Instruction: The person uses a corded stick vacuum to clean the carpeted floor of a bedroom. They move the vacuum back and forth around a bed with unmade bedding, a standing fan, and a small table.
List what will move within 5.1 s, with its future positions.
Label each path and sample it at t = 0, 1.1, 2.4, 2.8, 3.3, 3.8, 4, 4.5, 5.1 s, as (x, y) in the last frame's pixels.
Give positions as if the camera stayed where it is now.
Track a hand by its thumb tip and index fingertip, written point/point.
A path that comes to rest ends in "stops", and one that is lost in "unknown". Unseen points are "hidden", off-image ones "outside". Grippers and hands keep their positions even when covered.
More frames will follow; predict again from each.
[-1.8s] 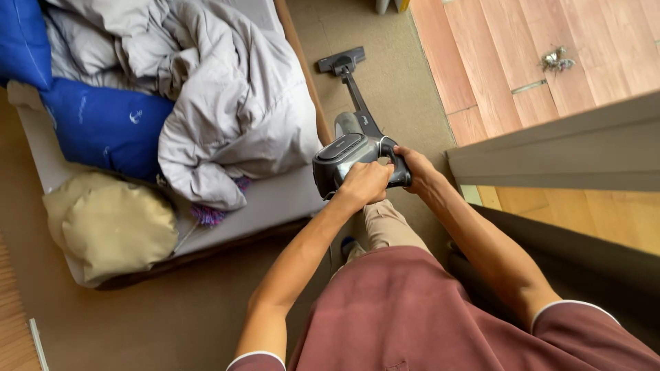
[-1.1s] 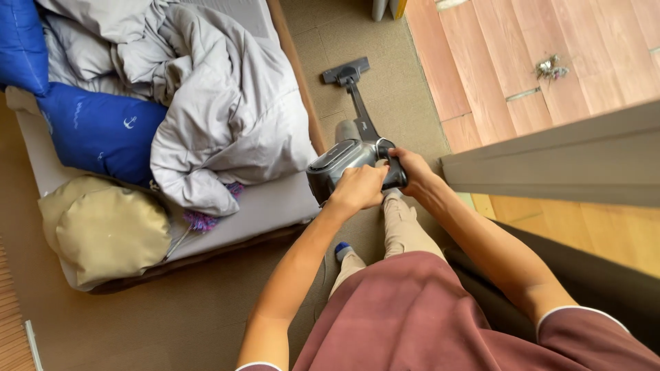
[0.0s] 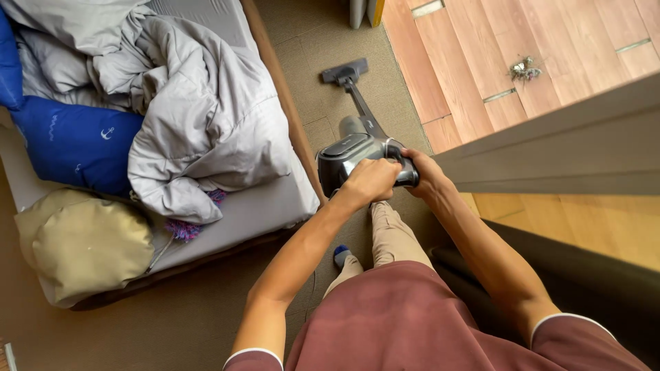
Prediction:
gray corded stick vacuum: (363, 143) (362, 113) (336, 250) (366, 188) (330, 275) (307, 329) (334, 293) (377, 253) outside
left hand: (385, 182)/(393, 174) (370, 162)/(379, 151) (328, 303)/(343, 286) (357, 239)/(367, 227) (316, 330)/(335, 315) outside/(309, 369) (317, 352)/(330, 337) (372, 304)/(379, 288) outside
right hand: (403, 148)/(402, 158) (393, 128)/(390, 137) (368, 266)/(364, 270) (386, 209)/(382, 214) (354, 306)/(350, 310) (339, 350)/(336, 353) (358, 309)/(354, 310) (395, 263)/(395, 265) outside

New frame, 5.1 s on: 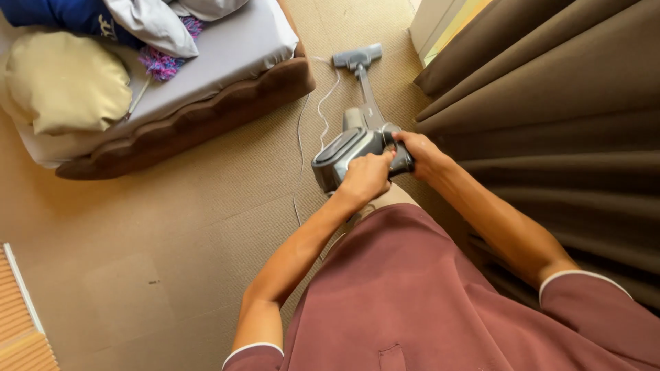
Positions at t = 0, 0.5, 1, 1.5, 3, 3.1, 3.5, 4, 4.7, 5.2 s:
gray corded stick vacuum: (362, 137) (370, 119) (357, 38) (379, 88) (324, 20) (335, 35) (372, 114) (363, 111) (316, 20) (280, 86)
left hand: (386, 179)/(388, 163) (393, 152)/(396, 143) (386, 69)/(383, 55) (411, 121)/(407, 104) (358, 48)/(350, 40) (371, 69)/(363, 60) (400, 149)/(398, 139) (388, 140)/(392, 131) (335, 67)/(336, 56) (282, 137)/(293, 127)
right hand: (395, 134)/(397, 141) (402, 116)/(406, 121) (381, 35)/(385, 44) (404, 81)/(406, 89) (342, 20)/(349, 26) (354, 33)/(357, 39) (400, 107)/(403, 114) (394, 98)/(399, 102) (347, 32)/(349, 40) (308, 108)/(307, 114)

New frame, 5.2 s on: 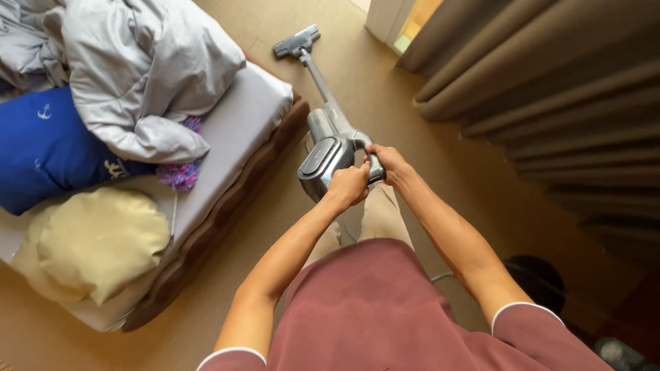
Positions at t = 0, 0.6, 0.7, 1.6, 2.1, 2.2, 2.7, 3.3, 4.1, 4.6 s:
gray corded stick vacuum: (333, 141) (337, 261) (336, 282) (312, 239) (308, 159) (302, 163) (261, 249) (256, 231) (293, 174) (243, 275)
left hand: (361, 186)/(363, 171) (348, 314)/(358, 297) (346, 335)/(357, 316) (313, 294)/(326, 274) (300, 207)/(311, 199) (289, 211)/(302, 203) (243, 298)/(263, 286) (234, 282)/(256, 270) (270, 217)/(289, 211) (207, 327)/(230, 320)
right hand: (369, 146)/(369, 152) (372, 274)/(372, 276) (372, 299)/(369, 302) (343, 254)/(344, 257) (330, 185)/(328, 191) (321, 192)/(319, 198) (286, 280)/(280, 282) (285, 264)/(277, 268) (306, 207)/(302, 211) (265, 303)/(262, 305)

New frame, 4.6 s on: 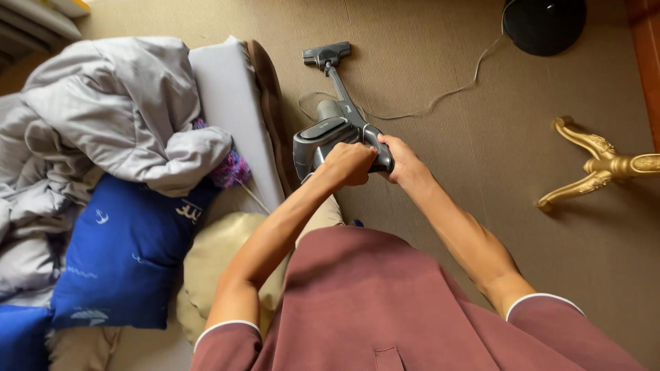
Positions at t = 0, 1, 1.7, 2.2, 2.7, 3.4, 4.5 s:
gray corded stick vacuum: (340, 124) (324, 23) (376, 77) (398, 102) (377, 15) (402, 26) outside
left hand: (359, 169)/(368, 153) (338, 66)/(340, 56) (398, 122)/(403, 108) (429, 145)/(429, 133) (398, 60)/(400, 46) (420, 70)/(422, 54) (449, 41)/(450, 22)
right hand: (378, 137)/(377, 145) (353, 34)/(353, 44) (416, 87)/(416, 95) (432, 112)/(430, 120) (410, 24)/(410, 34) (435, 33)/(432, 43) outside/(458, 12)

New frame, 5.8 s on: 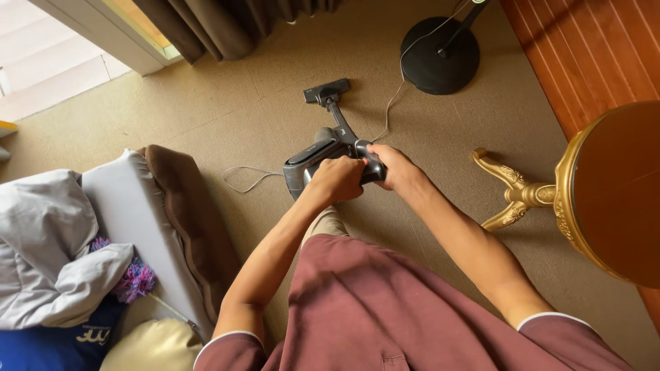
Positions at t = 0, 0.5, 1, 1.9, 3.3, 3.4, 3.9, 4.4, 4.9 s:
gray corded stick vacuum: (332, 147) (317, 78) (309, 69) (283, 128) (273, 68) (266, 73) (281, 45) outside outside
left hand: (354, 187)/(357, 175) (340, 120)/(342, 103) (329, 110)/(334, 98) (278, 179)/(280, 172) (254, 109)/(270, 102) (246, 118)/(262, 110) (260, 87)/(281, 78) (285, 21)/(300, 17) (264, 27)/(273, 24)
right hand: (373, 147)/(372, 155) (349, 84)/(347, 95) (336, 82)/(339, 97) (322, 149)/(322, 157) (296, 96)/(296, 104) (291, 102)/(292, 110) (299, 72)/(297, 84) (322, 12)/(317, 22) (298, 15)/(295, 26)

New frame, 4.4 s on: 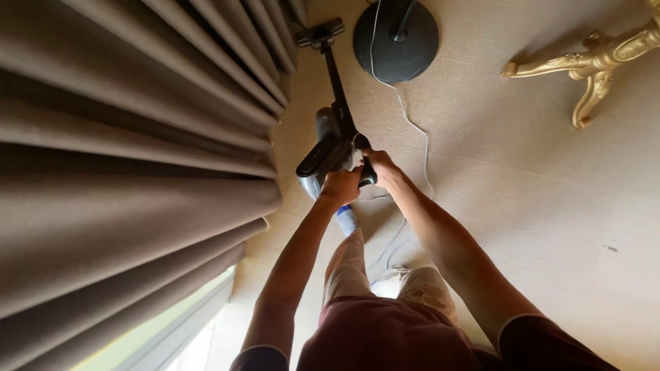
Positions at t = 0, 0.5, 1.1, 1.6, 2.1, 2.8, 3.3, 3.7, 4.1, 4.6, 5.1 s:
gray corded stick vacuum: (335, 141) (331, 168) (297, 216) (279, 103) (290, 37) (277, 151) (238, 225) (247, 180) (265, 97) (278, 105) (290, 230)
left hand: (356, 191)/(355, 173) (348, 213)/(346, 201) (308, 271)/(313, 257) (289, 150)/(295, 142) (292, 72)/(298, 67) (289, 195)/(294, 184) (249, 277)/(258, 262) (253, 231)/(256, 220) (274, 137)/(278, 128) (287, 150)/(291, 141) (295, 292)/(307, 269)
right hand: (362, 150)/(361, 158) (355, 175)/(356, 181) (335, 231)/(333, 237) (316, 120)/(317, 128) (320, 54)/(321, 64) (310, 159)/(311, 165) (277, 229)/(279, 238) (289, 184)/(289, 193) (302, 101)/(303, 111) (311, 118)/(312, 126) (327, 246)/(329, 252)

